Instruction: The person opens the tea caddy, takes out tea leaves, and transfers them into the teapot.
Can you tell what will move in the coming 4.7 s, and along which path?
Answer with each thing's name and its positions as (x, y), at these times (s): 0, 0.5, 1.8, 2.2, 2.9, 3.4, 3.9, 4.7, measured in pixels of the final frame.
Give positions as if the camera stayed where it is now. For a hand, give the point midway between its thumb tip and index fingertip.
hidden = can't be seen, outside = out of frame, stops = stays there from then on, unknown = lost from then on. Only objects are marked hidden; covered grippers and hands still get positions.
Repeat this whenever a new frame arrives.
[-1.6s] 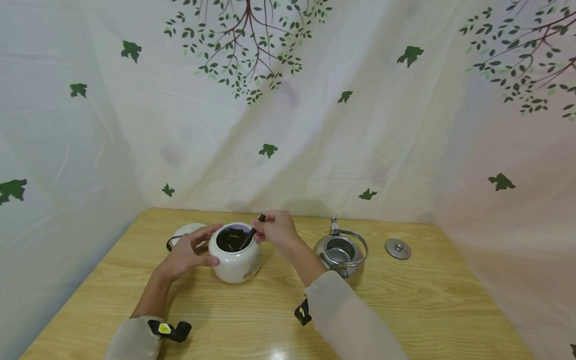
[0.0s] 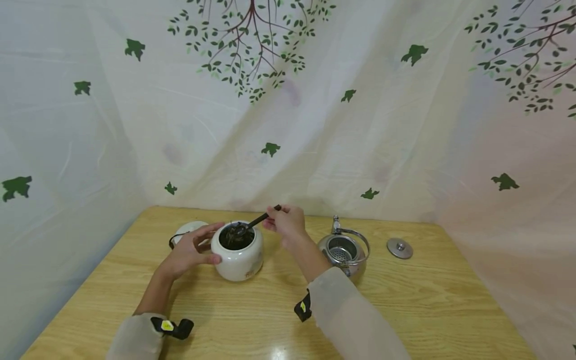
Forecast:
black tea scoop: (257, 220) (257, 216) (277, 200) (302, 195) (342, 197) (361, 215) (368, 229) (359, 230)
right hand: (268, 209) (269, 205) (290, 187) (317, 182) (359, 187) (381, 203) (383, 220) (365, 218)

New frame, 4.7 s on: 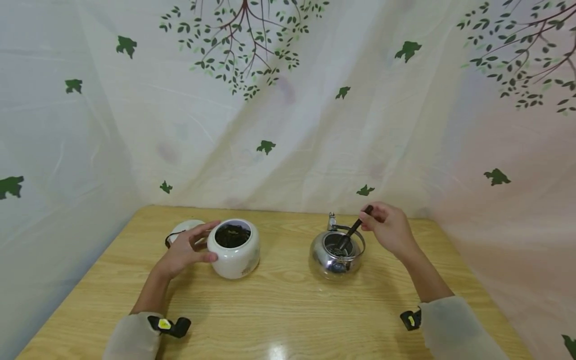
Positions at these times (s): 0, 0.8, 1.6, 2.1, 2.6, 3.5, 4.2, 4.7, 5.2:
black tea scoop: (355, 227) (345, 209) (284, 203) (254, 212) (248, 222) (251, 224) (250, 227) (252, 226) (253, 223)
right hand: (360, 215) (350, 199) (292, 191) (259, 201) (244, 223) (251, 218) (250, 219) (257, 217) (259, 212)

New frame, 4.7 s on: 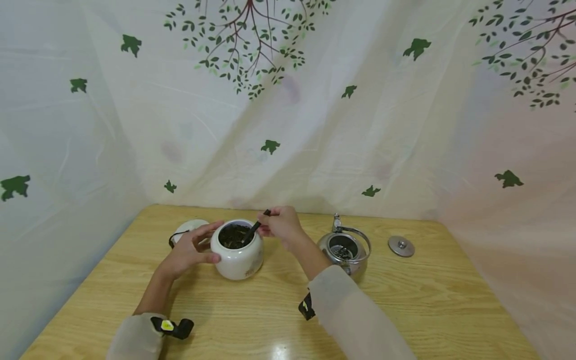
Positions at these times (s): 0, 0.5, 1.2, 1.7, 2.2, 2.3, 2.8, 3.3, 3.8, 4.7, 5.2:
black tea scoop: (256, 226) (256, 223) (255, 227) (257, 223) (260, 216) (263, 214) (290, 202) (328, 193) (360, 203) (365, 228) (361, 226)
right hand: (261, 218) (263, 213) (257, 221) (266, 214) (274, 203) (277, 200) (304, 188) (345, 182) (376, 190) (375, 213) (368, 214)

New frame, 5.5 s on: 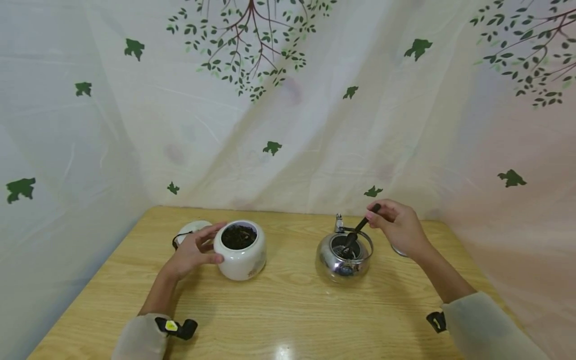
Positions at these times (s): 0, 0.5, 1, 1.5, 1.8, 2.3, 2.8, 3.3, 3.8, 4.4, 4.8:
black tea scoop: (361, 225) (360, 222) (365, 215) (375, 212) (383, 211) (393, 219) (391, 235) (391, 245) (390, 257) (384, 260) (385, 261)
right hand: (367, 213) (368, 209) (376, 204) (389, 202) (396, 200) (406, 211) (401, 230) (404, 246) (405, 269) (394, 279) (390, 280)

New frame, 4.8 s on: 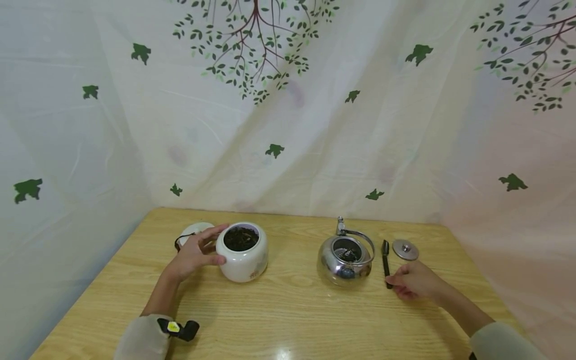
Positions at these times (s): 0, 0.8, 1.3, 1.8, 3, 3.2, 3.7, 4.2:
left hand: (229, 241) (229, 241) (229, 240) (227, 231) (291, 228) (304, 232) (322, 245) (327, 254)
right hand: (391, 283) (394, 282) (397, 277) (404, 269) (406, 243) (405, 241) (402, 246) (404, 246)

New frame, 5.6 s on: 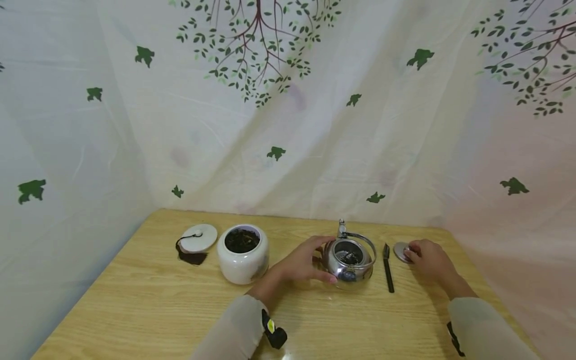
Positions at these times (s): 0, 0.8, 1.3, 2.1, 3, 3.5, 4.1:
round steel teapot lid: (405, 252) (415, 239) (403, 233) (369, 236) (347, 250) stops
right hand: (407, 253) (417, 241) (404, 234) (371, 234) (349, 249) stops

